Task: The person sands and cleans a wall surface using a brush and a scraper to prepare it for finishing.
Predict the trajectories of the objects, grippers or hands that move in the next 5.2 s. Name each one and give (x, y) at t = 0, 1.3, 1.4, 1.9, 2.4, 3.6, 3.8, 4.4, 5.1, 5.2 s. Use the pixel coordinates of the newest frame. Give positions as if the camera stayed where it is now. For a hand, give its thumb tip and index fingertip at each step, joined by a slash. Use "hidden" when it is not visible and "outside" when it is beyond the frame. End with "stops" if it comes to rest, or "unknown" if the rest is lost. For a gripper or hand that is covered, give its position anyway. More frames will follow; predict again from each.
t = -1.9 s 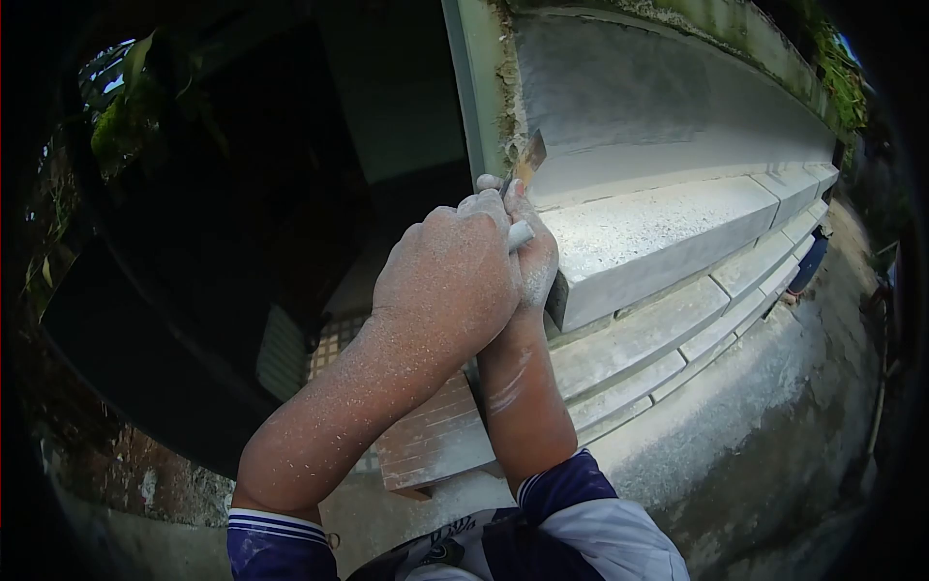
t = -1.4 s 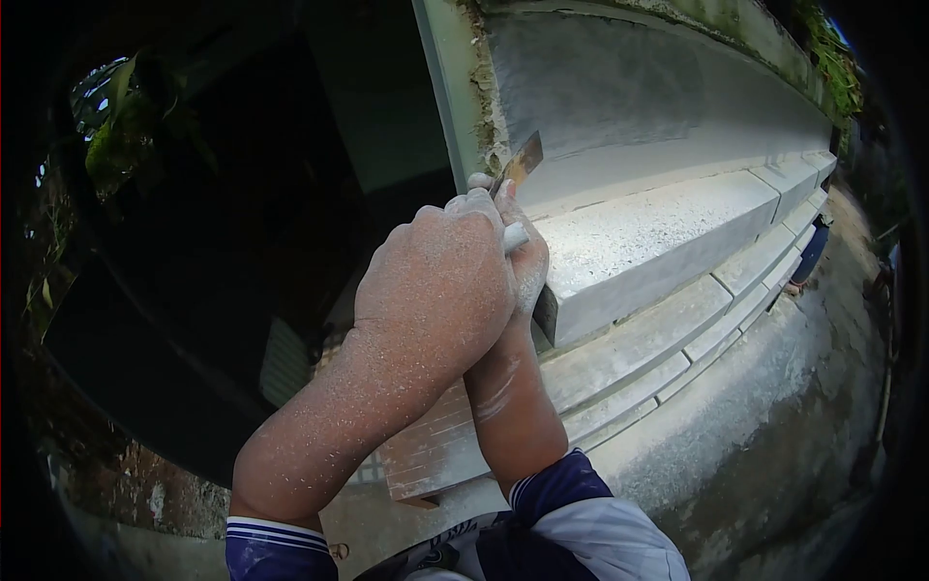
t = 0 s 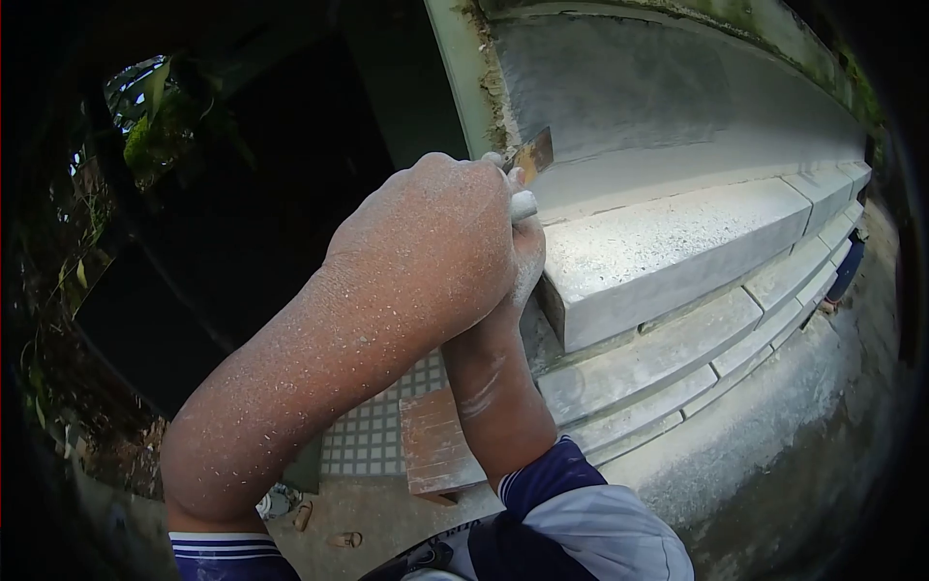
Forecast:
rusty metal scraper: (528, 163) (556, 148) (551, 149) (530, 163) (578, 152) (601, 131) (580, 149) (575, 139) stops
small white sandpaper roll: (521, 205) (564, 188) (560, 190) (528, 195) (578, 180) (614, 167) (575, 170) (568, 156) (576, 162) (564, 159)
left hand: (485, 234)/(464, 231) (537, 219)/(496, 225) (523, 221)/(484, 224) (506, 234)/(478, 233) (560, 220)/(524, 216) (563, 212)/(539, 191) (550, 212)/(515, 209) (547, 208)/(511, 208) (547, 202)/(513, 205) (545, 193)/(516, 196)
right hand: (511, 185)/(469, 169) (536, 168)/(492, 148) (532, 170)/(489, 149) (528, 179)/(481, 160) (562, 177)/(524, 151) (573, 172)/(531, 140) (556, 176)/(519, 148) (562, 164)/(524, 130) (558, 167)/(525, 133) (553, 168)/(519, 137)

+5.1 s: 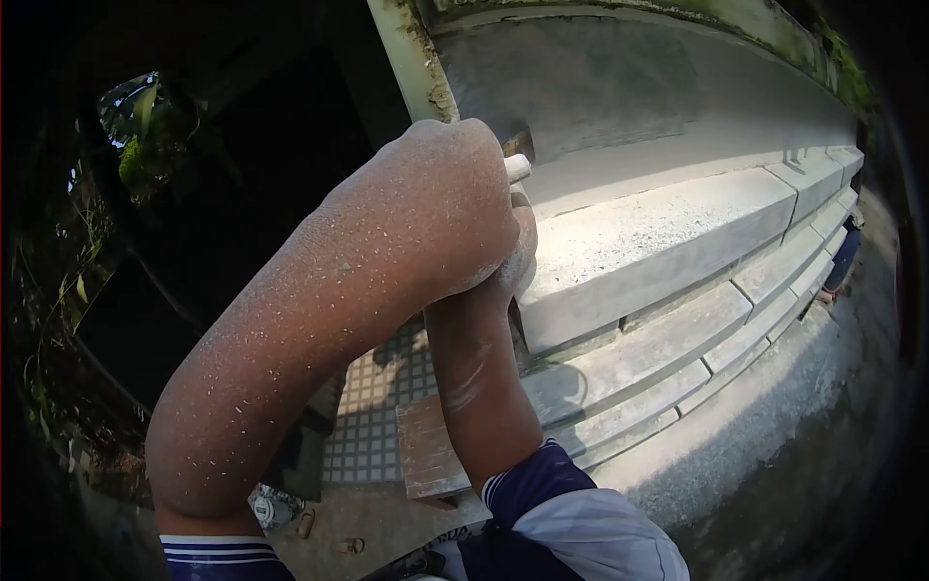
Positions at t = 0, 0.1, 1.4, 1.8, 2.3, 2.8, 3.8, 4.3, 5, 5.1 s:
rusty metal scraper: (517, 148) (519, 148) (476, 208) (464, 221) (467, 214) (478, 204) (454, 218) (466, 219) (474, 195) (463, 219)
small white sandpaper roll: (517, 167) (507, 165) (435, 258) (422, 268) (430, 252) (434, 232) (412, 263) (417, 261) (434, 231) (429, 263)
left hand: (487, 208)/(459, 214) (488, 200)/(464, 204) (431, 263)/(433, 258) (425, 267)/(422, 278) (427, 261)/(422, 275) (439, 249)/(434, 269) (411, 276)/(411, 282) (424, 264)/(430, 263) (432, 241)/(436, 247) (430, 259)/(433, 251)
right hand: (509, 172)/(475, 141) (505, 173)/(471, 146) (464, 214)/(446, 200) (460, 223)/(444, 208) (459, 214)/(442, 202) (465, 205)/(449, 195) (446, 215)/(418, 224) (459, 210)/(431, 218) (467, 196)/(435, 202) (459, 216)/(427, 223)

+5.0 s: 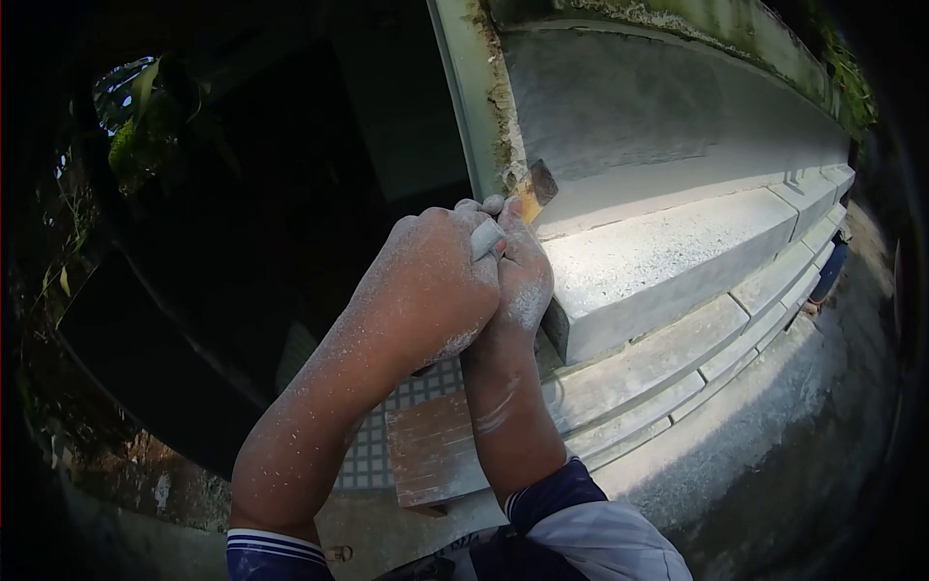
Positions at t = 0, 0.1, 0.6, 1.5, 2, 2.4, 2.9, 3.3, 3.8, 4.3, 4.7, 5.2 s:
rusty metal scraper: (528, 203) (514, 227) (528, 210) (549, 175) (514, 205) (537, 178) (577, 174) (610, 168) (581, 172) (610, 169) (624, 159) (629, 177)
small white sandpaper roll: (485, 238) (478, 272) (489, 244) (525, 215) (484, 257) (499, 219) (561, 189) (598, 176) (571, 190) (612, 187) (620, 169) (609, 197)
left hand: (485, 249)/(483, 256) (483, 268)/(479, 259) (489, 256)/(485, 246) (508, 238)/(496, 238) (489, 248)/(478, 242) (512, 226)/(495, 233) (545, 220)/(526, 231) (575, 206)/(553, 214) (578, 217)/(553, 219) (598, 224)/(572, 226) (604, 210)/(572, 202) (601, 231)/(569, 229)
right hand: (516, 203)/(485, 208) (506, 224)/(476, 229) (512, 209)/(479, 213) (531, 183)/(492, 183) (502, 201)/(469, 208) (519, 181)/(485, 180) (550, 203)/(497, 171) (586, 194)/(529, 160) (558, 207)/(497, 174) (585, 214)/(547, 169) (595, 183)/(556, 151) (642, 227)/(596, 199)

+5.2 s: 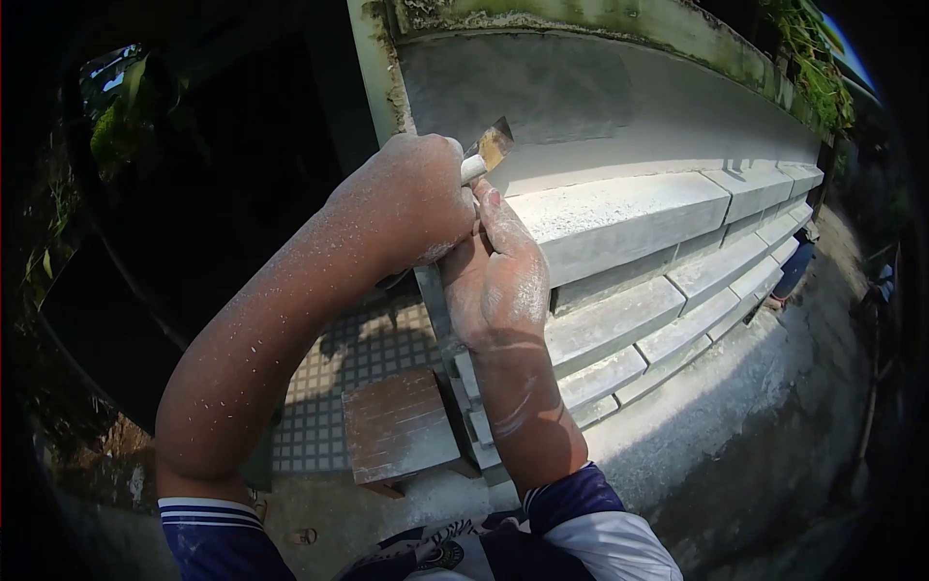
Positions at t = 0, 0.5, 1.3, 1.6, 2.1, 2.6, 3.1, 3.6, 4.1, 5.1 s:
rusty metal scraper: (489, 151) (474, 357) (500, 400) (483, 377) (512, 357) (515, 348) stops
small white sandpaper roll: (472, 168) (471, 415) (548, 418) (589, 409) (681, 239) (617, 89) (623, 85) (623, 84) (602, 64) (491, 86)
left hand: (461, 195)/(440, 196) (485, 380)/(484, 370) (543, 405)/(512, 397) (503, 387)/(478, 392) (514, 376)/(501, 360) (509, 363)/(504, 350) (511, 362)/(506, 350) (512, 362)/(507, 348) (512, 363)/(504, 350) (511, 364)/(501, 353)
right hand: (498, 190)/(464, 171) (516, 401)/(511, 382) (559, 444)/(546, 406) (600, 412)/(588, 407) (678, 238)/(676, 221) (633, 101)/(629, 89) (634, 99)/(626, 88) (634, 98)/(629, 87) (611, 85)/(608, 75) (523, 104)/(507, 88)

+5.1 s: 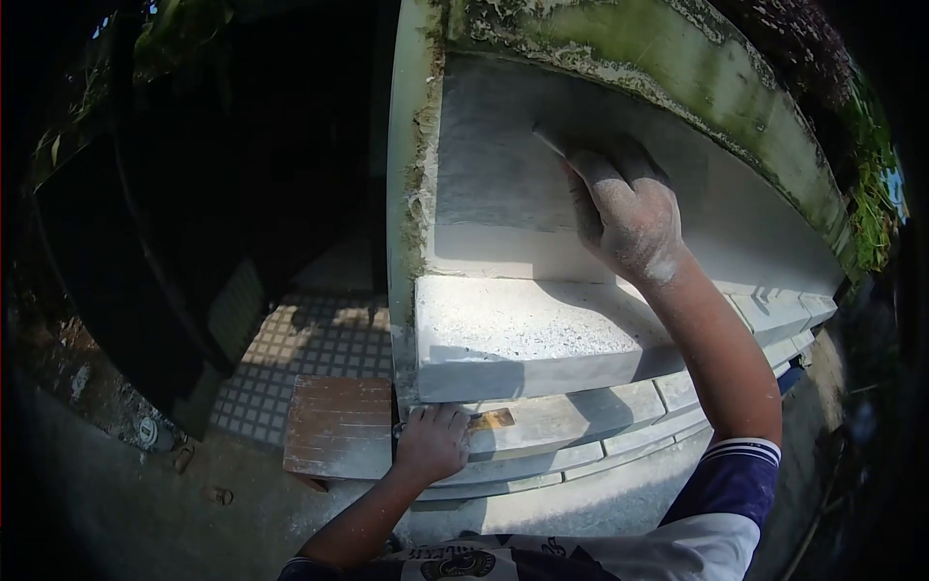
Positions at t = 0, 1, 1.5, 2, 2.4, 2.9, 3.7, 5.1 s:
small white sandpaper roll: (552, 144) (539, 203) (522, 170) (640, 171) (612, 145) (524, 188) (468, 200) (437, 201)
right hand: (582, 180)/(570, 156) (559, 227)/(554, 209) (554, 205)/(549, 190) (646, 198)/(654, 190) (622, 180)/(618, 160) (560, 213)/(548, 196) (522, 214)/(500, 194) (498, 227)/(457, 202)

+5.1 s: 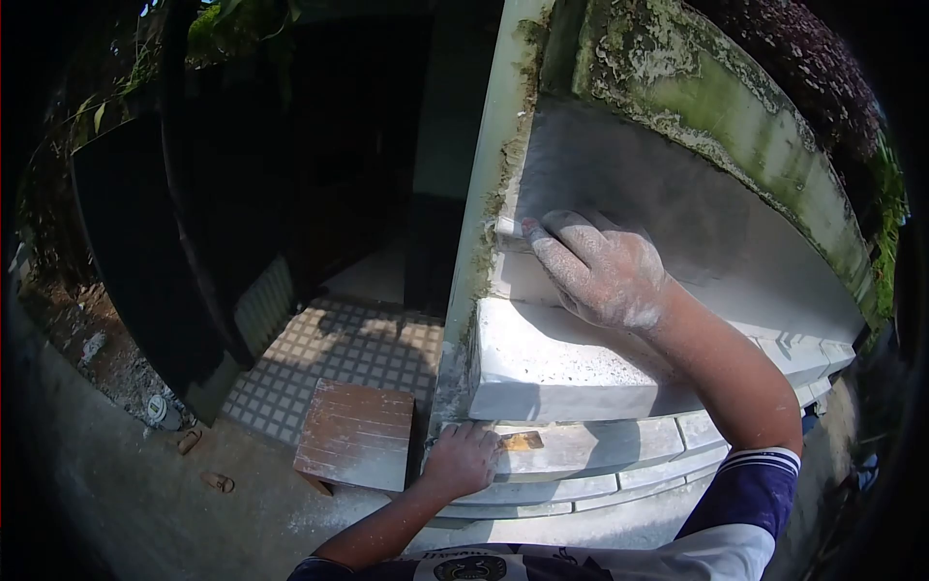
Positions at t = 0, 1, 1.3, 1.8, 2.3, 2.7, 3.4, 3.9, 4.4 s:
rusty metal scraper: (511, 443) (510, 442) (512, 440) (514, 435) (534, 440) (554, 447) (579, 477) (598, 485) (644, 475)
small white sandpaper roll: (511, 228) (566, 233) (578, 248) (619, 451) (565, 450) (529, 456) (530, 496) hidden hidden
left hand: (493, 455)/(491, 437) (495, 455)/(492, 435) (495, 453)/(492, 437) (494, 455)/(493, 436) (522, 466)/(528, 430) (545, 457)/(546, 440) (542, 492)/(542, 476) (585, 518)/(564, 487) (625, 498)/(609, 470)
right hand: (563, 259)/(531, 231) (605, 265)/(590, 238) (618, 276)/(607, 254) (612, 458)/(615, 450) (572, 459)/(577, 449) (554, 478)/(558, 465) (574, 482)/(567, 476) (600, 491)/(592, 486) (649, 487)/(613, 470)

